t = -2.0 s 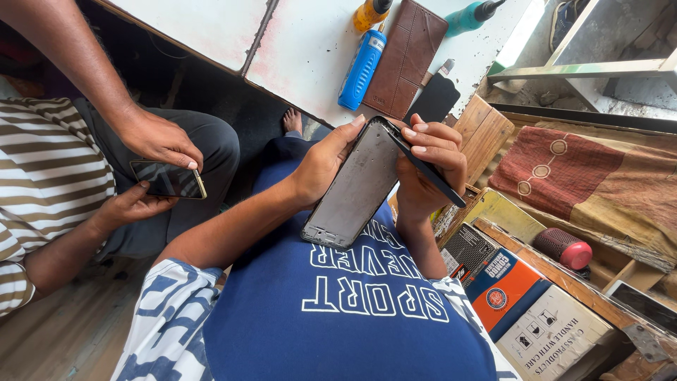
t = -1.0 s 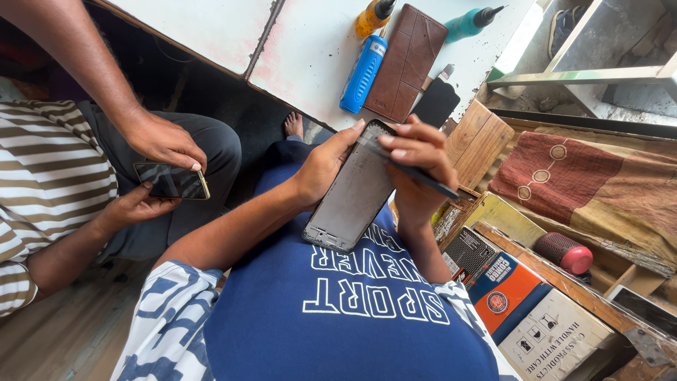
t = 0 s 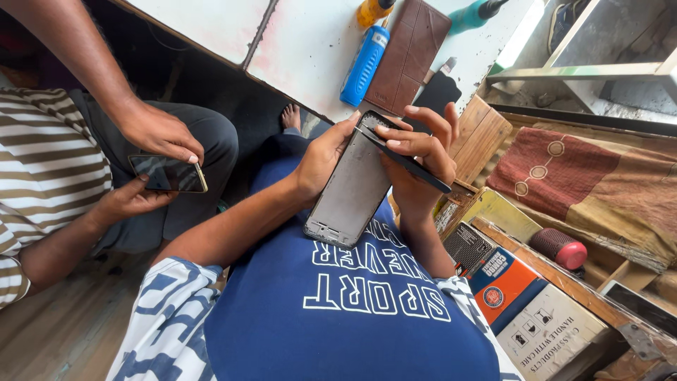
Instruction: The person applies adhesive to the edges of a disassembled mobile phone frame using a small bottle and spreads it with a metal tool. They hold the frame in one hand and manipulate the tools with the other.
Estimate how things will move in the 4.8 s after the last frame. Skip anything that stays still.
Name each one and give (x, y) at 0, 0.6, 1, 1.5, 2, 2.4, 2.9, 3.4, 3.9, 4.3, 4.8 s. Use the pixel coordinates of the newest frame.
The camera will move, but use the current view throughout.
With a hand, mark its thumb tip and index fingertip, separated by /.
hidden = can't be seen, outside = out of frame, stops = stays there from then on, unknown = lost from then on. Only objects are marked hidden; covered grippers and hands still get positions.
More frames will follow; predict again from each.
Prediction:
disassembled phone frame: (353, 180) (355, 146) (363, 136) (358, 130) (357, 128) (365, 129) (370, 131) (367, 133) (369, 140) (371, 144) (368, 156)
black metal tweezers: (405, 161) (363, 199) (381, 180) (359, 208) (380, 209) (365, 210) (370, 207) (372, 197) (388, 190) (384, 186) (431, 145)
left hand: (352, 113)/(392, 125) (335, 70)/(394, 89) (348, 59)/(398, 76) (350, 57)/(402, 79) (360, 57)/(404, 82) (363, 59)/(413, 83) (368, 65)/(415, 86) (368, 64)/(413, 88) (368, 67)/(414, 93) (374, 75)/(418, 97) (383, 88)/(416, 110)
right hand: (373, 154)/(385, 159) (339, 189)/(352, 188) (345, 168)/(359, 175) (328, 202)/(341, 201) (347, 214)/(358, 208) (335, 207)/(347, 205) (334, 203)/(350, 200) (341, 188)/(358, 188) (350, 173)/(364, 178) (351, 169)/(364, 177) (400, 121)/(415, 130)

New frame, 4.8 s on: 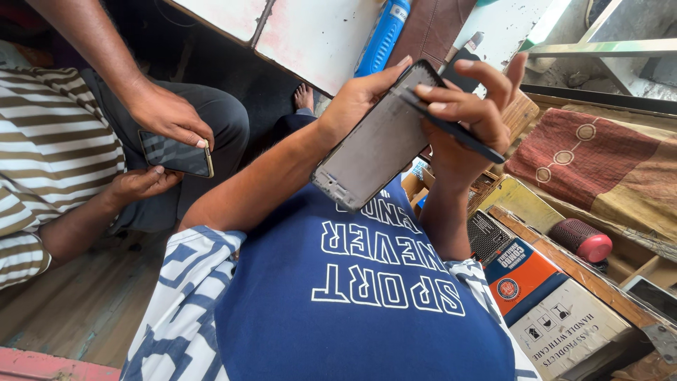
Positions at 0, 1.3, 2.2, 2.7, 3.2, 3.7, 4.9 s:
disassembled phone frame: (381, 138) (382, 148) (382, 150) stops
black metal tweezers: (450, 126) (456, 132) (460, 134) (462, 136) (458, 132) (453, 135) (449, 143)
left hand: (398, 62)/(435, 87) (402, 71)/(429, 99) (402, 72)/(432, 109) (399, 72)/(428, 109) (404, 73)/(429, 110) (403, 73)/(428, 104) (401, 77)/(435, 97)
right hand: (416, 99)/(433, 108) (427, 104)/(451, 112) (433, 104)/(456, 114) (432, 105)/(455, 113) (428, 106)/(451, 113) (420, 115)/(440, 115) (421, 111)/(443, 123)

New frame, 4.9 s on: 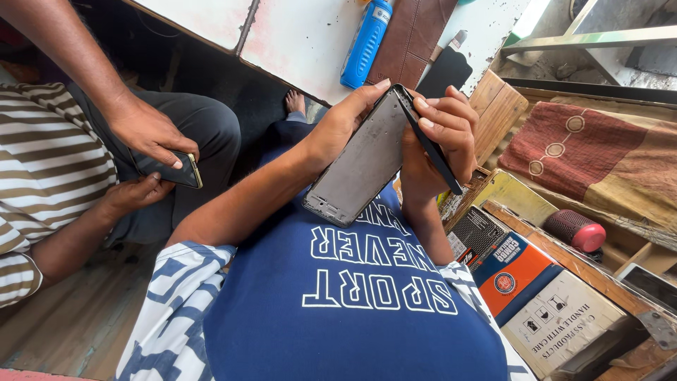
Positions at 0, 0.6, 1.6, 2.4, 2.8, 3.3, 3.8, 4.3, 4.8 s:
disassembled phone frame: (362, 158) (364, 158) (366, 160) (357, 161) (361, 135) (362, 125) (363, 111) (299, 96) (312, 145)
black metal tweezers: (431, 147) (433, 150) (424, 139) (412, 141) (358, 181) (344, 201) (345, 202) (414, 98) (408, 30)
left hand: (382, 82)/(416, 100) (383, 82)/(422, 101) (381, 82)/(418, 99) (371, 81)/(398, 91) (361, 59)/(410, 85) (354, 43)/(407, 73) (353, 34)/(410, 61) (249, 21)/(317, 19) (265, 82)/(332, 89)
right hand: (402, 116)/(424, 127) (408, 122)/(429, 130) (398, 117)/(420, 123) (391, 117)/(408, 121) (350, 151)/(359, 158) (332, 182)/(340, 183) (328, 193)/(342, 191) (415, 105)/(436, 76) (421, 54)/(431, 41)

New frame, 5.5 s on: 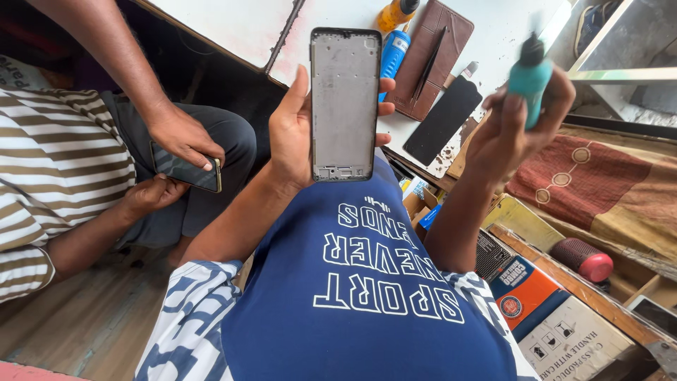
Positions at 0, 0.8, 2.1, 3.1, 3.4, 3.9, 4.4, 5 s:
disassembled phone frame: (345, 105) (361, 128) (295, 71) (301, 79) (311, 83) (364, 120) (370, 126) (375, 116)
teal squeeze bottle with black nozzle: (528, 85) (424, 113) (386, 183) (425, 161) (434, 153) (465, 108) (458, 109) (452, 119)
left hand: (297, 68)/(370, 66) (319, 77)/(393, 89) (220, 56)/(309, 28) (224, 51)/(304, 27) (251, 43)/(321, 31) (342, 101)/(359, 57) (353, 111)/(365, 60) (370, 121)/(368, 61)
right hand: (515, 98)/(544, 75) (405, 116)/(441, 101) (369, 193)/(398, 168) (406, 167)/(440, 148) (422, 158)/(453, 138) (446, 117)/(478, 98) (437, 116)/(471, 98) (434, 127)/(465, 110)

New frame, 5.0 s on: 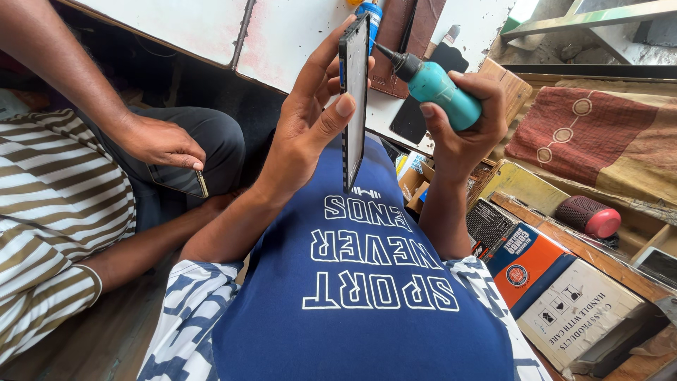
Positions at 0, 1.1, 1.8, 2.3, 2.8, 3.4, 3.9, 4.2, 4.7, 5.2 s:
disassembled phone frame: (355, 101) (322, 72) (318, 131) (336, 165) (334, 164) (336, 164) (339, 164) (340, 165) stops
black metal tweezers: (407, 30) (407, 30) (407, 30) (407, 30) (441, 81) (388, 103) (393, 144) (393, 143) (394, 145) (400, 145)
teal squeeze bottle with black nozzle: (441, 94) (451, 144) outside hidden hidden hidden hidden hidden hidden hidden
left hand: (350, 108)/(341, 41) (289, 48)/outside (288, 107)/(303, 44) (316, 156)/(340, 83) (288, 95)/(341, 89) (290, 91)/(350, 90) (294, 91)/(358, 94) (297, 92)/(358, 97) (300, 95)/(360, 98) (303, 98)/(362, 99)
right hand: (424, 104)/(457, 81) (440, 156)/(463, 132) outside (404, 49)/(428, 15) (447, 81)/(436, 73) (394, 132)/(407, 121) (373, 138)/(380, 127) (372, 135)/(378, 127) (375, 132)/(384, 129) (386, 130)/(394, 132)

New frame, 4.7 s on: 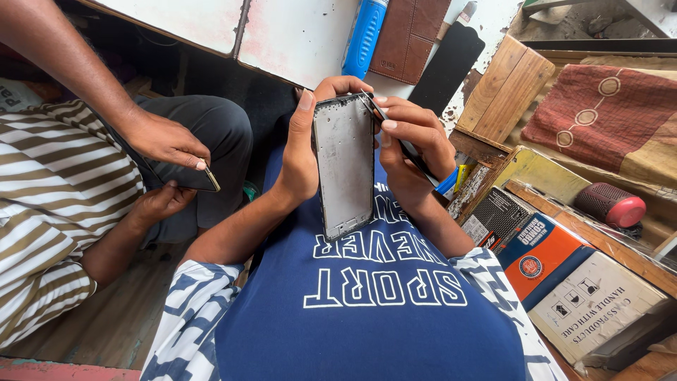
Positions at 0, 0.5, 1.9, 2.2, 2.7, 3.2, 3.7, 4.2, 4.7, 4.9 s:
black metal tweezers: (401, 141) (407, 141) (415, 154) (411, 160) (406, 136) (420, 143) (423, 140) (417, 135) (431, 119) (426, 116)
left hand: (300, 90)/(364, 91) (303, 94)/(367, 92) (329, 104)/(360, 87) (327, 101)/(360, 90) (321, 96)/(365, 90) (327, 102)/(370, 90) (326, 99)/(370, 92) (328, 96)/(370, 89) (328, 88)/(366, 85) (332, 90)/(365, 89)
right hand: (381, 127)/(390, 124) (393, 125)/(401, 127) (395, 138)/(399, 132) (391, 147)/(397, 141) (385, 134)/(390, 126) (403, 128)/(409, 124) (404, 129)/(411, 121) (402, 129)/(408, 118) (426, 110)/(434, 97) (415, 102)/(427, 92)

